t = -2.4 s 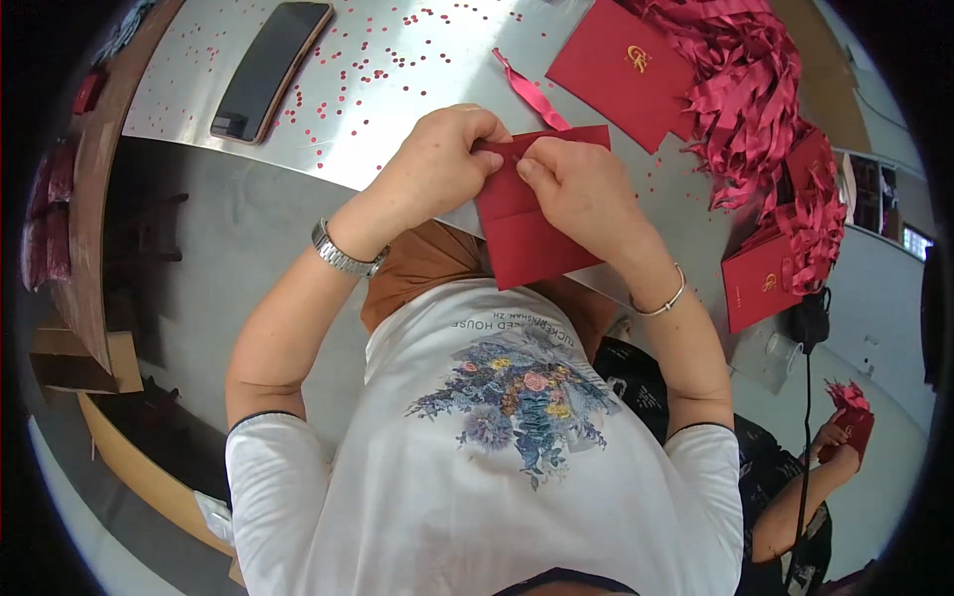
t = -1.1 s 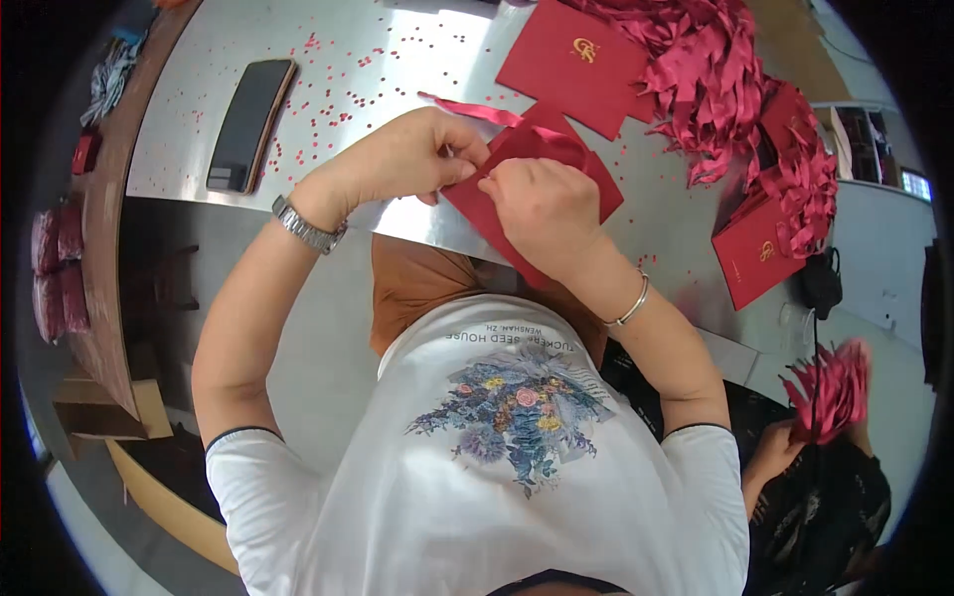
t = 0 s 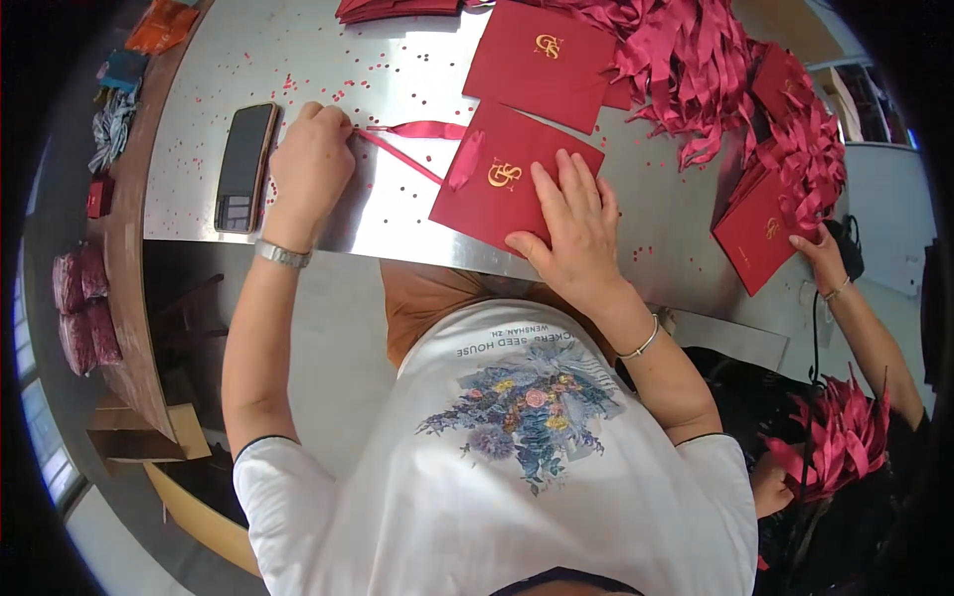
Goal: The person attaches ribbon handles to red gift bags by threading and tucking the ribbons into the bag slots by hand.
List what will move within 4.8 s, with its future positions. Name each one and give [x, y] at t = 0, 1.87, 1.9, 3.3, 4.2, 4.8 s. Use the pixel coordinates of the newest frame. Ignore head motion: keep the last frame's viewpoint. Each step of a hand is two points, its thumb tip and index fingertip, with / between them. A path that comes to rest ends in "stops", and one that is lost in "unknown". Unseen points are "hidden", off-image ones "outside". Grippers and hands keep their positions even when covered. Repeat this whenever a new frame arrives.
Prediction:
red gift bag with gold logo: [514, 182] [548, 136] [537, 153] [494, 219] [494, 229] [497, 242]
pink satin ribbon: [425, 142] [508, 11] [496, 26] [471, 94] [446, 115] [449, 118]
pink satin ribbon: hidden [659, 108] [655, 112] [614, 146] [631, 152] [624, 143]
left hand: [344, 127]/[342, 131] [446, 110]/[462, 103] [439, 136]/[457, 130] [493, 162]/[490, 145] [486, 178]/[483, 164] [486, 175]/[492, 161]
right hand: [512, 238]/[542, 166] [641, 128]/[641, 109] [637, 137]/[637, 119] [519, 160]/[523, 153] [513, 176]/[520, 172] [499, 175]/[507, 169]

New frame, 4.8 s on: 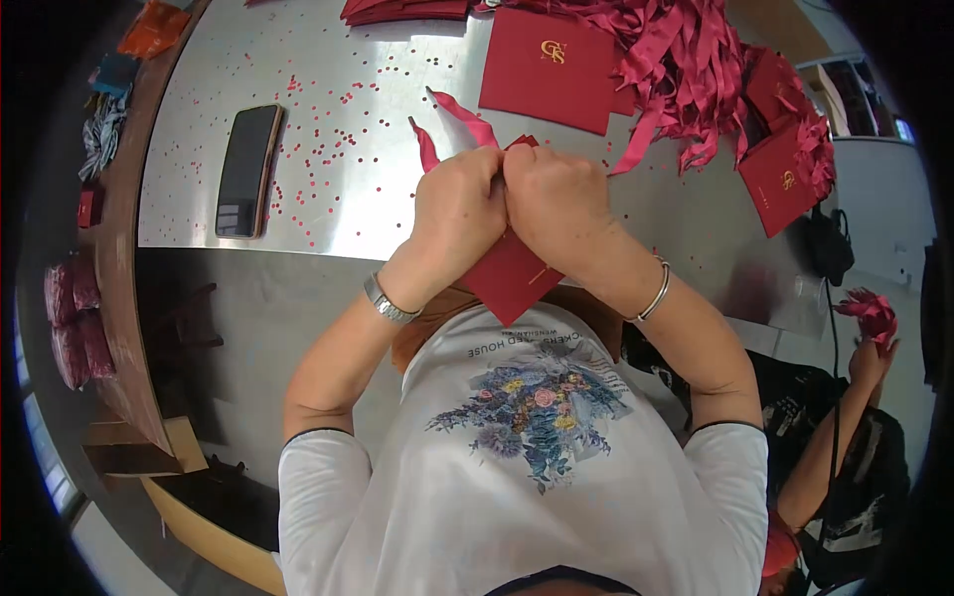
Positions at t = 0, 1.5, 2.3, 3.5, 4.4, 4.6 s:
red gift bag with gold logo: [510, 246] [539, 228] [508, 245] [526, 214] [552, 251] [557, 227]
pink satin ribbon: [462, 122] [467, 164] [425, 163] [464, 117] [526, 126] [541, 129]
pink satin ribbon: [634, 149] [609, 152] [597, 165] [599, 196] [670, 227] hidden
left hand: [499, 179]/[504, 165] [435, 151]/[433, 141] [452, 257]/[434, 230] [457, 202]/[447, 180] [461, 198]/[434, 190] [455, 192]/[438, 189]
right hand: [512, 179]/[520, 173] [531, 186]/[539, 161] [509, 197]/[518, 188] [663, 222]/[673, 208] [525, 235]/[555, 212] [505, 226]/[514, 204]

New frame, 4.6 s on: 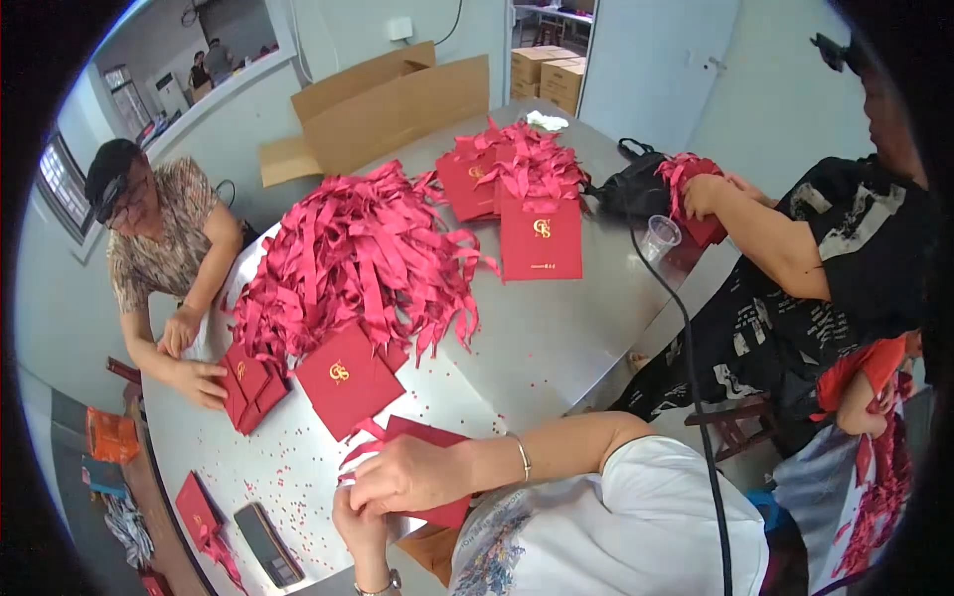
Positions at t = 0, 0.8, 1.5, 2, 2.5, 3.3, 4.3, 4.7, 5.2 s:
red gift bag with gold logo: [428, 469] [445, 472] [421, 470] [403, 450] [420, 453] [429, 445] [420, 457] stops
pink satin ribbon: [367, 432] [365, 425] [363, 420] [348, 415] [355, 427] [360, 419] [352, 436] [357, 428] [362, 436]
pink satin ribbon: hidden hidden [401, 434] [384, 420] [391, 427] [386, 435] [387, 459] stops
left hand: [373, 491]/[364, 496] [389, 488]/[387, 491] [392, 480]/[386, 474] [374, 477]/[371, 472] [384, 473]/[377, 472] [380, 475]/[381, 470] [306, 476]/[300, 467] [348, 452]/[345, 448] [344, 451]/[340, 450]
right hand: [374, 514]/[366, 503] [395, 478]/[394, 473] [401, 474]/[403, 466] [391, 471]/[390, 466] [386, 463]/[394, 456] [393, 482]/[387, 471] [463, 484]/[433, 431] [461, 479]/[436, 438] [462, 482]/[438, 441]

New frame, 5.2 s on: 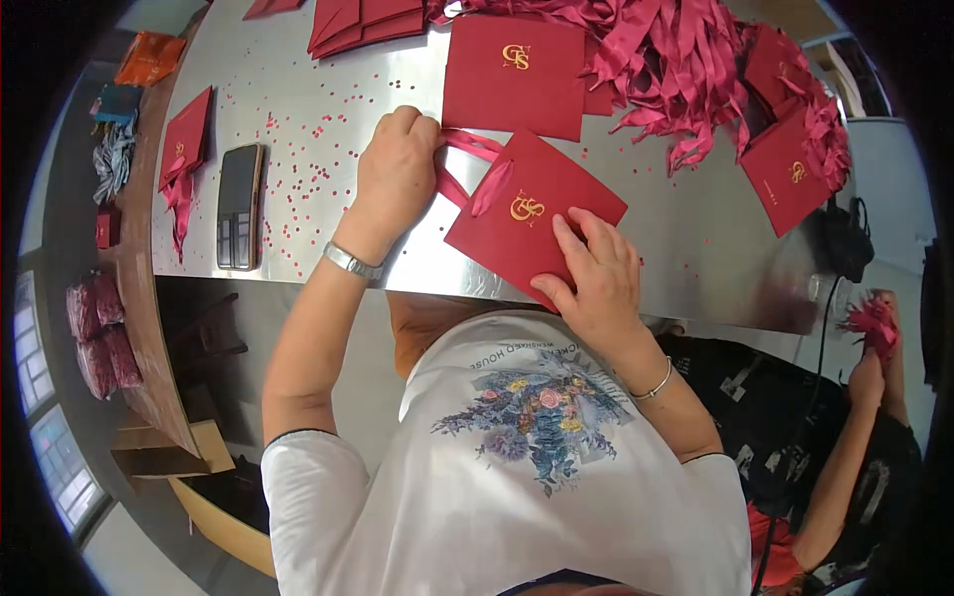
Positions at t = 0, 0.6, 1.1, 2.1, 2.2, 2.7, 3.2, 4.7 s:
red gift bag with gold logo: [534, 219] [511, 228] [802, 172] [790, 192] stops
red gift bag with gold logo: [514, 76] [514, 76] [514, 76] [515, 158] [508, 161] [499, 200] [508, 203] [475, 203]
pink satin ribbon: [471, 142] [447, 137] hidden hidden hidden hidden hidden hidden
pink satin ribbon: [486, 189] [451, 185] hidden hidden hidden hidden hidden hidden
left hand: [436, 141]/[431, 137] [421, 129]/[422, 115] [403, 131]/[392, 103] [489, 149]/[478, 106] [497, 126]/[487, 88] [490, 148]/[483, 128] [492, 149]/[485, 135] [466, 146]/[461, 135]
right hand: [539, 282]/[561, 220] [542, 221]/[564, 191] [797, 213]/[802, 210] [594, 87]/[595, 81] [585, 90]/[589, 85] [514, 138]/[522, 136] [507, 141]/[513, 139] [466, 153]/[471, 142]

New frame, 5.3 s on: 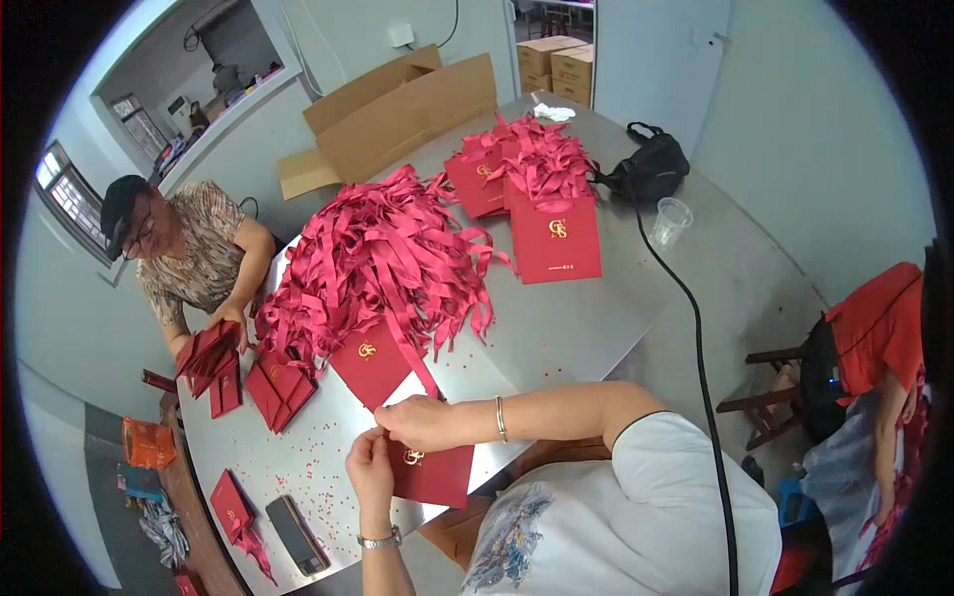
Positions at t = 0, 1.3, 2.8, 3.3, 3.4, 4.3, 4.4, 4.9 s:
red gift bag with gold logo: [426, 459] [445, 467] [451, 453] [457, 463] stops
pink satin ribbon: [419, 368] [425, 383] [420, 424] [429, 428] [424, 434] [419, 435] stops
left hand: [378, 438]/[380, 430] [348, 453]/[345, 448] [398, 463]/[396, 463] [414, 471]/[406, 469] [411, 474]/[404, 472] [404, 473]/[397, 470] [406, 477]/[399, 474] [414, 482]/[406, 475]
right hand: [394, 433]/[392, 423] [418, 435]/[416, 424] [457, 395]/[452, 388] [430, 468]/[428, 459] [428, 473]/[424, 467] [426, 477]/[431, 470] [426, 478]/[428, 470] [421, 474]/[423, 466]

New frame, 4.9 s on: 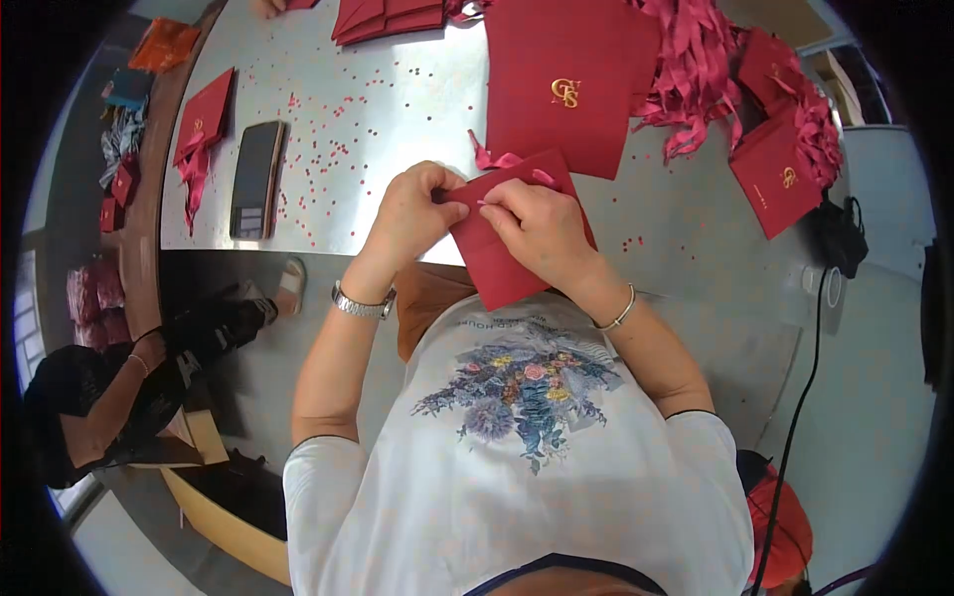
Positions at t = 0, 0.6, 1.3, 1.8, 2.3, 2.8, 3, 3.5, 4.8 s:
red gift bag with gold logo: [522, 229] [523, 227] [512, 226] [513, 220] [510, 217] [505, 206] [505, 206] [503, 203] [515, 187]
pink satin ribbon: [522, 168] [519, 165] [498, 156] [497, 151] [491, 145] [476, 133] [478, 133] [475, 131] [478, 122]
left hand: [458, 209]/[456, 194] [461, 206]/[459, 196] [454, 205]/[457, 194] [451, 203]/[452, 197] [448, 201]/[453, 194] [443, 192]/[452, 189] [445, 192]/[452, 184] stops
right hand: [486, 209]/[496, 203] [481, 206]/[489, 208] [483, 207]/[490, 200] [466, 204]/[479, 204] [470, 199]/[480, 198] [459, 195]/[466, 191] [457, 197]/[465, 195] [458, 189]/[467, 190] [469, 182]/[473, 178]

